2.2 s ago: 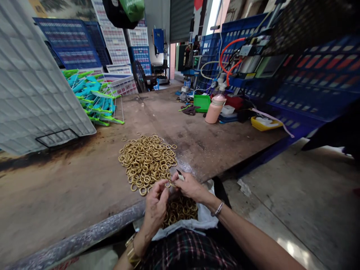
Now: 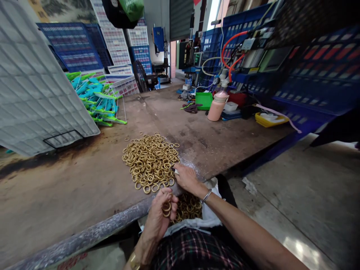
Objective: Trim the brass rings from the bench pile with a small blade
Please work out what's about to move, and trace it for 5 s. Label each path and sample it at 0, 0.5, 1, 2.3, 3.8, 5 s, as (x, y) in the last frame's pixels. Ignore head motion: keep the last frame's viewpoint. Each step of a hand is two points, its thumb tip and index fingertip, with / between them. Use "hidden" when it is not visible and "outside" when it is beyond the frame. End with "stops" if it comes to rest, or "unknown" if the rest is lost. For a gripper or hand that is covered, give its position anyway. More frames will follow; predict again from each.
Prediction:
small trimming blade: (175, 171) (181, 174) (179, 179) (174, 190) (177, 162) (177, 171)
brass ring: hidden (171, 183) (170, 188) (170, 190) (163, 211) hidden
left hand: (169, 192)/(170, 193) (169, 187)/(167, 183) (171, 189)/(173, 188) (170, 186)/(171, 194) (165, 193)/(166, 199) (169, 174)/(169, 183)
right hand: (177, 173)/(174, 170) (176, 180)/(175, 182) (171, 181)/(173, 187) (178, 191)/(173, 191) (172, 162)/(172, 166) (168, 171)/(172, 177)

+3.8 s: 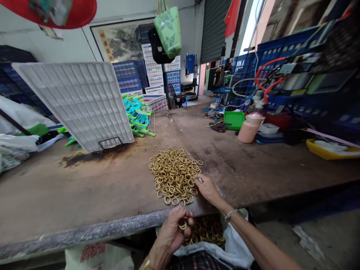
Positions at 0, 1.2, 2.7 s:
small trimming blade: (200, 179) (199, 188) (194, 206)
brass ring: hidden (190, 191) (192, 203)
left hand: (186, 207)/(186, 214) (191, 189)/(191, 199) (192, 199)/(191, 206)
right hand: (195, 178)/(194, 183) (190, 186)/(194, 194) (200, 210)/(193, 206)

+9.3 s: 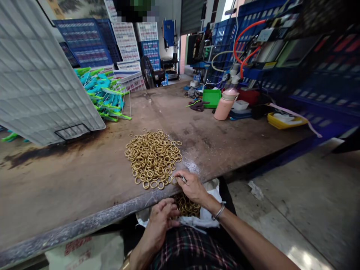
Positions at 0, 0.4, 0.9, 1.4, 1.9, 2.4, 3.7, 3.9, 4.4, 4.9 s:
small trimming blade: (183, 178) (179, 186) (178, 185) (174, 191) (174, 190) (170, 175) (177, 179) (177, 178) (176, 180) (170, 191)
brass ring: (174, 180) (170, 187) (169, 189) (169, 190) (169, 192) (164, 196) hidden hidden hidden hidden
left hand: (173, 199)/(173, 199) (168, 186)/(169, 191) (170, 188)/(170, 195) (170, 189)/(169, 197) (172, 196)/(171, 203) (165, 194)/(165, 193) (166, 184)/(168, 185) (168, 186)/(169, 189) (166, 188)/(167, 193) (164, 186)/(165, 191)
right hand: (178, 178)/(173, 178) (173, 186)/(169, 186) (170, 184)/(171, 192) (178, 195)/(171, 194) (179, 192)/(172, 188) (173, 177)/(172, 172) (169, 178)/(170, 186) (169, 180)/(170, 186) (168, 182)/(167, 186) (173, 193)/(168, 192)

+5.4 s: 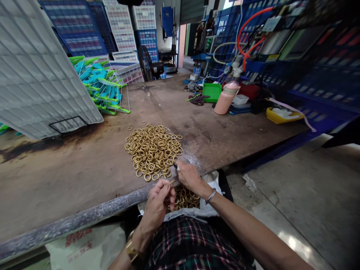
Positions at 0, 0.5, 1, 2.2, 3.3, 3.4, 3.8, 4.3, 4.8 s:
small trimming blade: (177, 167) (171, 165) (179, 170) (172, 180) (179, 158) (179, 157) (181, 162) (175, 170) (177, 171)
brass ring: (171, 182) (162, 195) hidden hidden hidden hidden hidden hidden hidden
brass ring: hidden hidden (169, 174) (167, 179) (161, 197) (161, 197) hidden hidden hidden
brass ring: hidden hidden hidden hidden hidden hidden (173, 166) (166, 174) (167, 175)
left hand: (169, 183)/(171, 190) (164, 181)/(166, 182) (165, 175)/(166, 174) (165, 177)/(166, 183) (165, 180)/(164, 182) (165, 181)/(165, 181) (167, 176)/(167, 179) (167, 177)/(169, 177) (164, 175)/(165, 181)
right hand: (181, 170)/(176, 167) (175, 165)/(171, 163) (173, 175)/(173, 178) (175, 182)/(170, 182) (176, 159)/(178, 155) (177, 159)/(178, 155) (176, 163)/(176, 164) (167, 171)/(169, 176) (171, 169)/(170, 176)

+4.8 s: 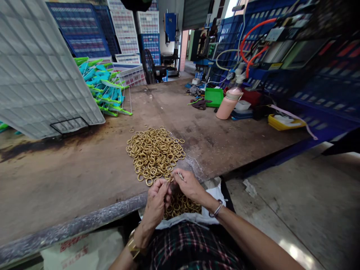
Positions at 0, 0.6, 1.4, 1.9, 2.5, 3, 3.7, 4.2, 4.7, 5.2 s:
small trimming blade: (181, 176) (173, 185) (172, 166) (183, 167) (179, 175) (180, 178) (174, 184) (169, 178) (177, 167) (182, 165)
brass ring: (170, 181) (169, 183) (162, 201) hidden hidden hidden hidden hidden hidden hidden
brass ring: hidden hidden hidden (174, 173) (170, 179) (171, 180) (169, 183) (161, 200) hidden hidden
left hand: (168, 181)/(168, 187) (169, 182)/(168, 189) (165, 187)/(165, 188) (166, 180)/(166, 177) (172, 181)/(173, 187) (171, 180)/(170, 186) (170, 183)/(167, 192) (163, 187)/(164, 193) (164, 183)/(163, 186) (170, 177)/(174, 172)
right hand: (173, 175)/(173, 181) (177, 187)/(171, 185) (173, 167)/(174, 164) (177, 171)/(176, 170) (172, 177)/(174, 182) (175, 177)/(173, 183) (177, 186)/(171, 185) (170, 179)/(167, 174) (172, 166)/(171, 170) (174, 169)/(174, 168)

